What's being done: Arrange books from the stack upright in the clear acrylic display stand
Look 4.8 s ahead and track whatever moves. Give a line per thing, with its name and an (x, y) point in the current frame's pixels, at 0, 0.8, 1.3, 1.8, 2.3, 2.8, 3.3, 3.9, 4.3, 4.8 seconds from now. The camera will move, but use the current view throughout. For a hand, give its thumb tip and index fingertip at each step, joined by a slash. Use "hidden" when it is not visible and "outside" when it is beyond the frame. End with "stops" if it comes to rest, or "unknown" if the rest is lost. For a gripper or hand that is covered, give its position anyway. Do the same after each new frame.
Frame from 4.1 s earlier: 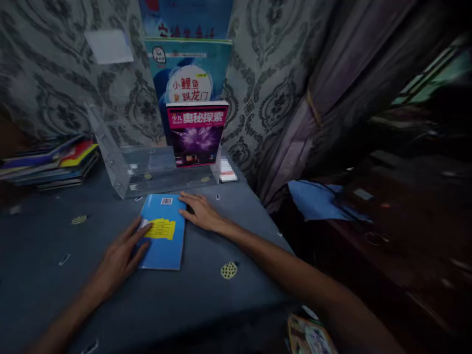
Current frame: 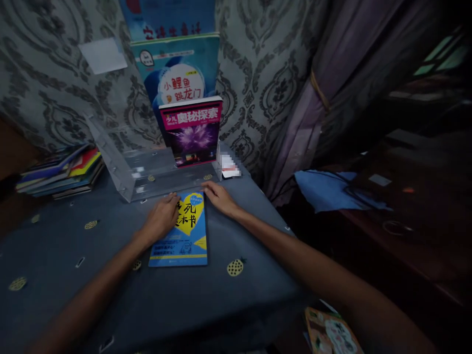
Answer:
blue book with yellow heart: (181, 229) (172, 239) (171, 241) (172, 241) (177, 237) (174, 228) stops
left hand: (177, 207)/(182, 198) (208, 218)/(207, 210) (206, 220)/(203, 216) (206, 217)/(203, 218) (180, 272)/(193, 242) (181, 266)/(188, 246) (182, 263)/(189, 249) (182, 264)/(189, 249) (181, 272)/(192, 259) (185, 279)/(195, 267)
right hand: (205, 190)/(198, 186) (207, 189)/(201, 195) (213, 193)/(207, 199) (211, 196)/(206, 203) (206, 205)/(207, 212) (197, 203)/(190, 200) (197, 233)/(188, 236) (195, 247)/(189, 252) (199, 263)/(191, 265) (190, 248)/(183, 238)

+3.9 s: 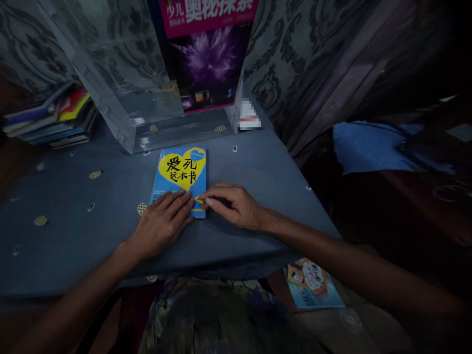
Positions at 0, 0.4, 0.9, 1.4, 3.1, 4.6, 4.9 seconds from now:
blue book with yellow heart: (180, 182) (180, 182) (180, 182) (180, 182) (176, 178) (209, 151) (197, 148)
left hand: (190, 215)/(196, 202) (189, 221)/(200, 211) (193, 227)/(203, 218) (177, 178)/(182, 166) (157, 158)/(159, 157) (163, 152)/(178, 146) (168, 152)/(177, 142)
right hand: (205, 200)/(198, 204) (208, 215)/(199, 216) (198, 201)/(190, 191) (190, 174)/(192, 154) (197, 212)/(203, 158) (218, 170)/(219, 156) (215, 162)/(214, 149)

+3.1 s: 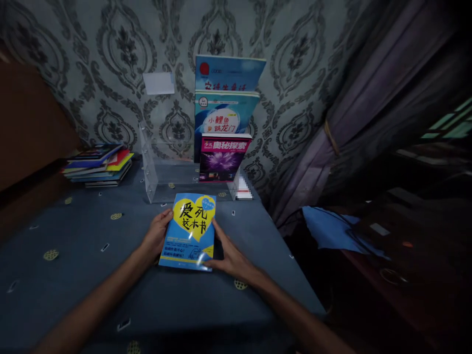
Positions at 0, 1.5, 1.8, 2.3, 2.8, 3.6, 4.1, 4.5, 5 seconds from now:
blue book with yellow heart: (189, 231) (217, 214) (209, 211) (215, 186) (230, 145) (228, 148) (225, 150) (223, 156) (222, 158)
left hand: (179, 212)/(179, 211) (188, 211)/(196, 207) (191, 211)/(195, 204) (199, 190)/(196, 183) (209, 152)/(203, 142) (212, 152)/(207, 147) (209, 154)/(204, 149) (207, 155)/(203, 149) (205, 160)/(199, 159)
right hand: (202, 265)/(211, 218) (221, 230)/(223, 219) (220, 223)/(221, 213) (230, 196)/(230, 188) (242, 156)/(245, 145) (240, 161)/(240, 149) (239, 160)/(241, 146) (240, 162)/(241, 148) (239, 163)/(236, 157)

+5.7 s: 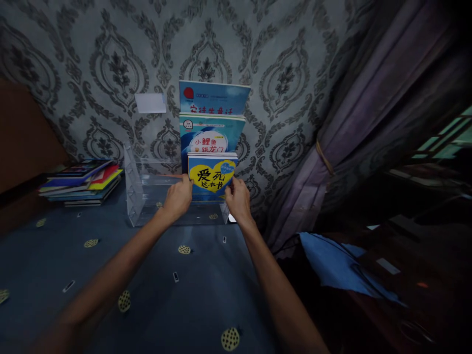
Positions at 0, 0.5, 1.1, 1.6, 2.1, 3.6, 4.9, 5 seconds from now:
left hand: (191, 182)/(187, 182) (191, 182)/(188, 183) (187, 182)/(188, 165) (189, 180)/(188, 165) (188, 185)/(185, 173) (167, 238)/(171, 241) (188, 197)/(188, 194) (188, 197)/(189, 194)
right hand: (228, 187)/(224, 180) (226, 186)/(225, 184) (226, 185)/(227, 170) (225, 184)/(228, 168) (225, 184)/(231, 168) (145, 270)/(145, 278) (238, 180)/(229, 175) unknown

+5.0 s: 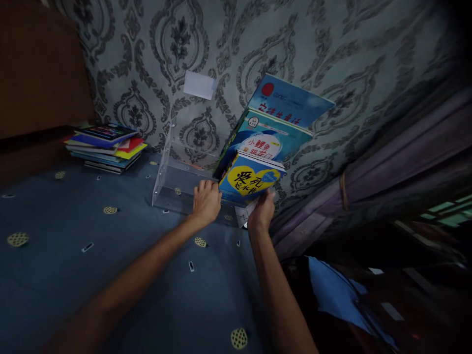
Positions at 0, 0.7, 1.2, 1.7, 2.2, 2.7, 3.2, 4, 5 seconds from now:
left hand: (219, 193)/(219, 190) (219, 193)/(219, 192) (221, 188)/(219, 180) (226, 173)/(230, 169) (208, 181)/(216, 177) (213, 185)/(218, 186) (187, 192)/(197, 188) (106, 142)/(107, 134) unknown

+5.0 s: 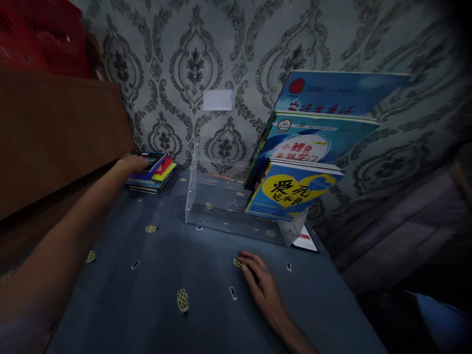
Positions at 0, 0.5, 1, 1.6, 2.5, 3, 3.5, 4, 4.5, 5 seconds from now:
black book with colorful pictures: (148, 157) (149, 157) (145, 165) (141, 167) (135, 169) (134, 178) (136, 233) (137, 231) (140, 250) (158, 282)
right hand: (243, 266)/(234, 261) (243, 266)/(234, 260) (242, 266)/(233, 261) (242, 266)/(233, 261) (240, 268)/(231, 264) (240, 269)/(231, 265) (238, 270)/(231, 266) (238, 271)/(230, 266) stops

